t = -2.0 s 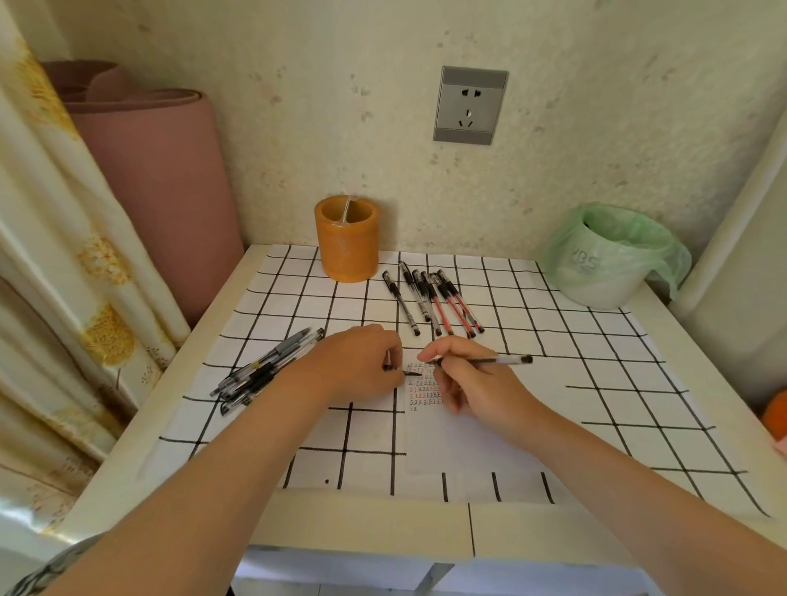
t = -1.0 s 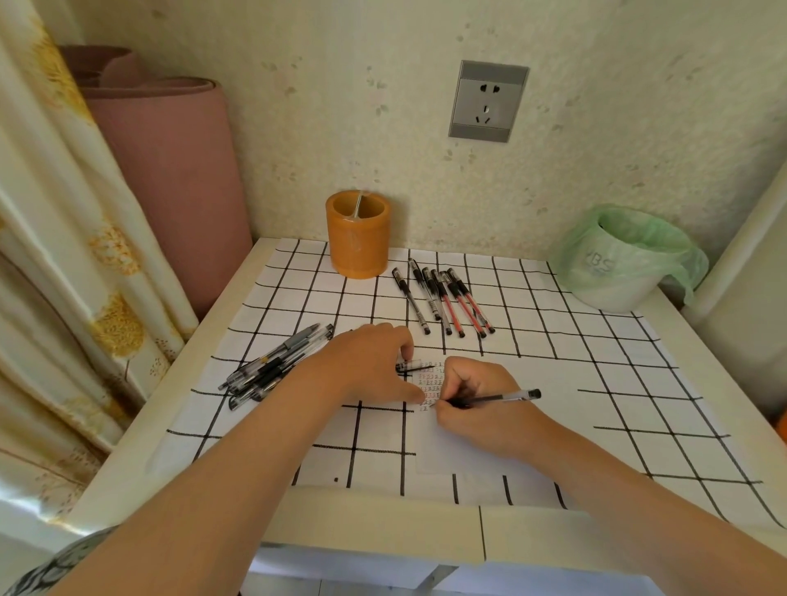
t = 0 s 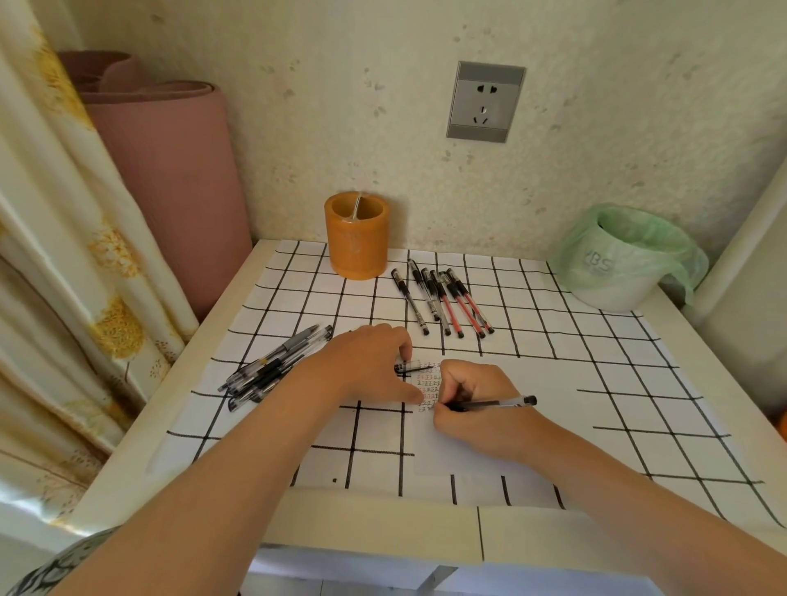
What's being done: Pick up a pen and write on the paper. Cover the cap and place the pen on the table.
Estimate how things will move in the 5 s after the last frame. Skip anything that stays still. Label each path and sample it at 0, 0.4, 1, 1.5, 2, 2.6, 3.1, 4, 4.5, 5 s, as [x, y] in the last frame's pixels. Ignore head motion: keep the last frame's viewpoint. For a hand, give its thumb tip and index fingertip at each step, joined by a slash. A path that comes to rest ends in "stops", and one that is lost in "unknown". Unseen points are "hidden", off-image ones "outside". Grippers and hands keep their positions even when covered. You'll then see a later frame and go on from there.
black gel pen with clear barrel: [488, 404] [490, 403] [496, 394] [479, 363] [470, 354] [466, 354] [456, 381] [400, 300] [404, 300] [396, 294]
clear pen cap with black clip: [413, 367] [413, 368] [414, 369] [400, 356] [412, 351] [423, 353] [429, 386] [375, 274] [392, 278] [389, 279]
left hand: [425, 396]/[410, 357] [424, 395]/[410, 355] [424, 395]/[410, 358] [396, 358]/[398, 349] [404, 355]/[410, 345] [412, 359]/[416, 347] [447, 364]/[440, 384] [339, 299]/[339, 270] [305, 367]/[296, 356] [271, 350]/[276, 354]
right hand: [441, 412]/[448, 408] [441, 412]/[447, 408] [441, 403]/[451, 399] [474, 341]/[447, 319] [456, 359]/[445, 347] [457, 358]/[442, 349] [414, 391]/[473, 394] [424, 326]/[414, 332] [420, 319]/[415, 319] [331, 329]/[309, 329]

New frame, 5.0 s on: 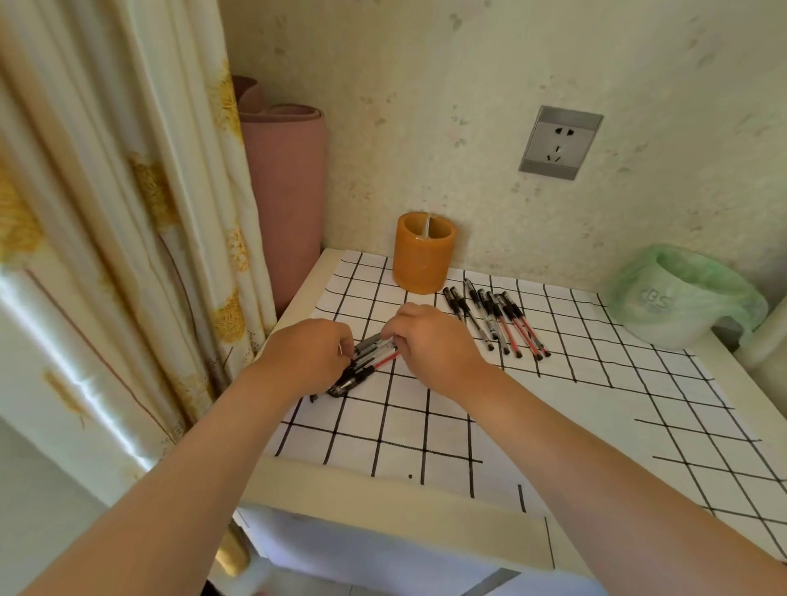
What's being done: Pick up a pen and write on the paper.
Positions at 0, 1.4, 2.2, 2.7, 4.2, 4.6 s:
black gel pen with clear barrel: [366, 358] [429, 346] [517, 364] [522, 371] [565, 407] [566, 414]
clear pen cap with black clip: hidden hidden [488, 356] [495, 362] [477, 397] [478, 399]
left hand: [348, 350]/[353, 353] [413, 338]/[408, 347] [496, 362]/[488, 359] [503, 370]/[499, 367] [485, 408]/[483, 388] [485, 408]/[483, 386]
right hand: [403, 336]/[382, 334] [412, 349]/[404, 337] [498, 364]/[492, 373] [503, 371]/[499, 377] [507, 410]/[510, 401] [510, 421]/[520, 419]

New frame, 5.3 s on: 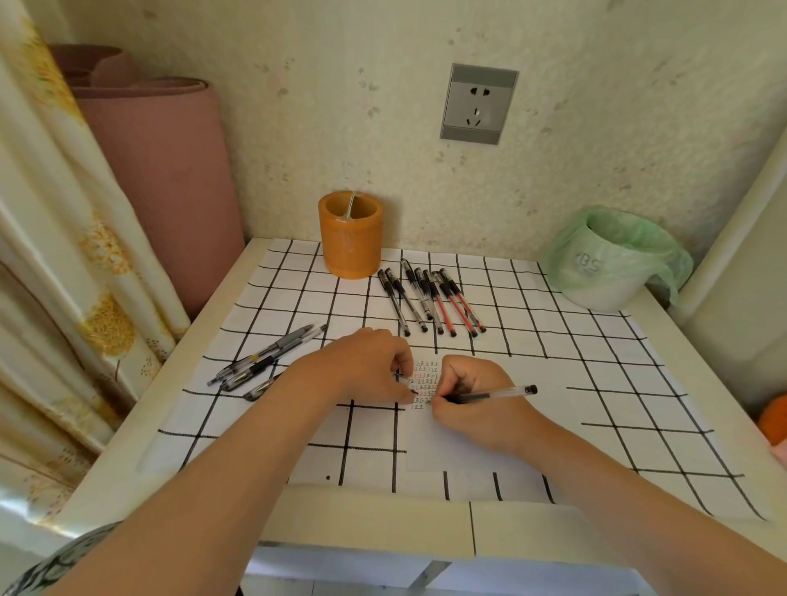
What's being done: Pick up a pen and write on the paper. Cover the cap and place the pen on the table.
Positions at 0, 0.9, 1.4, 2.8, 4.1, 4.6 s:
black gel pen with clear barrel: [488, 394] [485, 400] [485, 402] [464, 351] [417, 329] [374, 300]
clear pen cap with black clip: [407, 385] [407, 385] [408, 385] [415, 352] [385, 319] [353, 284]
left hand: [414, 394]/[413, 372] [415, 394]/[414, 371] [414, 395]/[413, 372] [411, 356]/[411, 348] [378, 303]/[379, 311] [329, 323]/[328, 309]
right hand: [437, 403]/[445, 402] [436, 410]/[443, 405] [435, 413]/[441, 407] [448, 353]/[437, 341] [442, 343]/[425, 327] [399, 312]/[392, 310]

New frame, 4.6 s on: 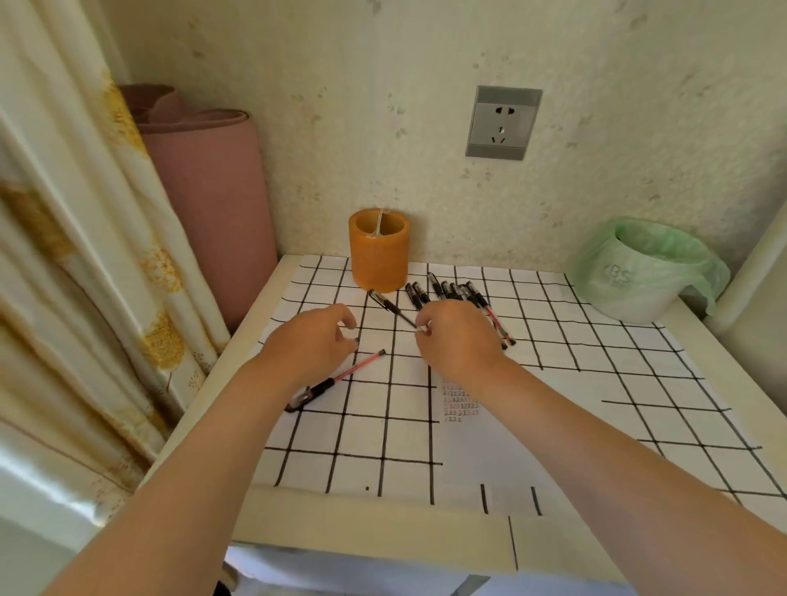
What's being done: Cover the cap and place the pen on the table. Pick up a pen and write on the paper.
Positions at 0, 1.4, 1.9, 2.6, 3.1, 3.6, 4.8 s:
black gel pen with clear barrel: hidden [299, 371] [352, 348] [461, 368] [485, 375] [522, 393] [534, 405]
clear pen cap with black clip: hidden hidden [336, 352] [438, 365] [441, 373] [436, 385] [430, 386]
left hand: [357, 336]/[355, 322] [301, 362]/[306, 363] [339, 342]/[343, 344] [444, 365]/[439, 370] [443, 377]/[449, 375] [424, 378]/[431, 376] [442, 399]/[426, 375]
right hand: [425, 324]/[417, 323] [331, 357]/[323, 351] [374, 344]/[367, 336] [441, 374]/[452, 382] [451, 375]/[455, 383] [489, 368]/[461, 370] [470, 419]/[476, 416]

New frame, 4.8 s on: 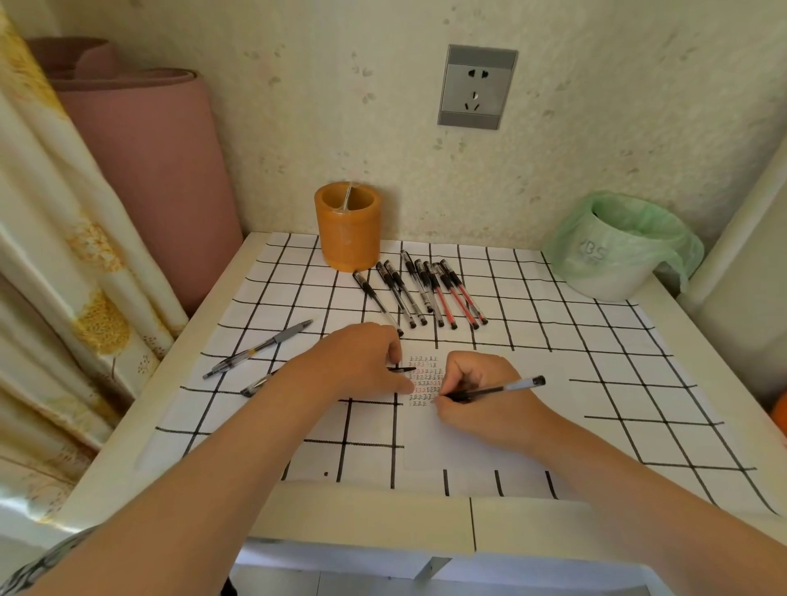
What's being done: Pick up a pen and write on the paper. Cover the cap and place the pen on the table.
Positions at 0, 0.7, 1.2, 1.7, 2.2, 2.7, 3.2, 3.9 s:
black gel pen with clear barrel: [494, 390] [490, 395] [491, 397] [493, 397] [492, 398] [495, 375] [483, 340] [461, 347]
clear pen cap with black clip: [401, 369] [403, 368] [404, 368] [404, 368] [403, 368] [403, 368] [405, 340] [421, 347]
left hand: [414, 381]/[399, 357] [417, 388]/[399, 357] [416, 388]/[398, 357] [417, 389]/[399, 359] [417, 389]/[398, 359] [413, 385]/[400, 360] [400, 335]/[407, 337] [414, 345]/[422, 343]
right hand: [442, 402]/[447, 398] [437, 403]/[442, 401] [438, 407]/[444, 403] [440, 406]/[447, 404] [437, 407]/[441, 404] [441, 372]/[440, 367] [485, 311]/[459, 290] [444, 352]/[432, 343]

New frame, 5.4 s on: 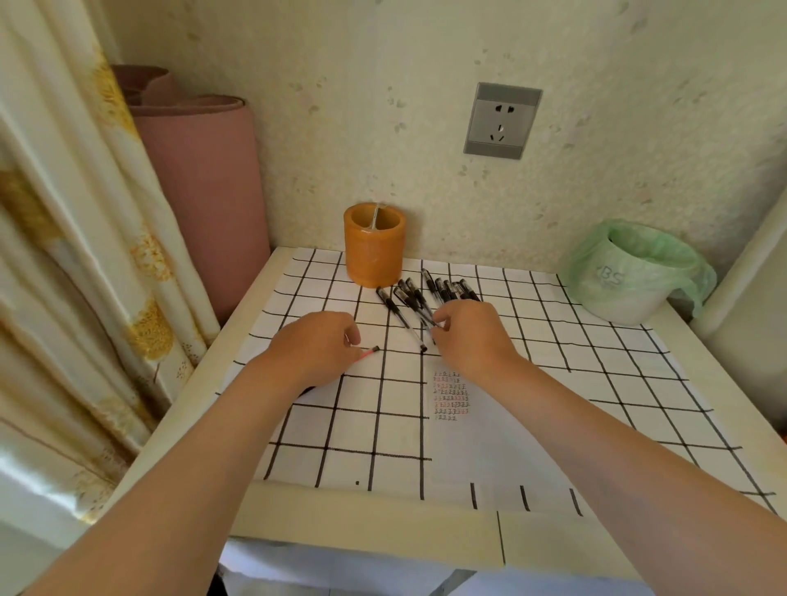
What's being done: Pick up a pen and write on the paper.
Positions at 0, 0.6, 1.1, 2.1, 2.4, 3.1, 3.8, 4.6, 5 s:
grey retractable pen: hidden [291, 356] [313, 336] [477, 338] [507, 336] [507, 387] [510, 403] stops
left hand: [363, 346]/[359, 336] [284, 350]/[286, 335] [312, 330]/[314, 335] [443, 409]/[440, 354] [449, 434]/[452, 365] [442, 437]/[446, 369] stops
right hand: [435, 323]/[433, 321] [362, 330]/[349, 317] [326, 341]/[307, 314] [458, 281]/[460, 338] [479, 325]/[455, 334] [463, 403]/[461, 399] [461, 415]/[472, 415] stops

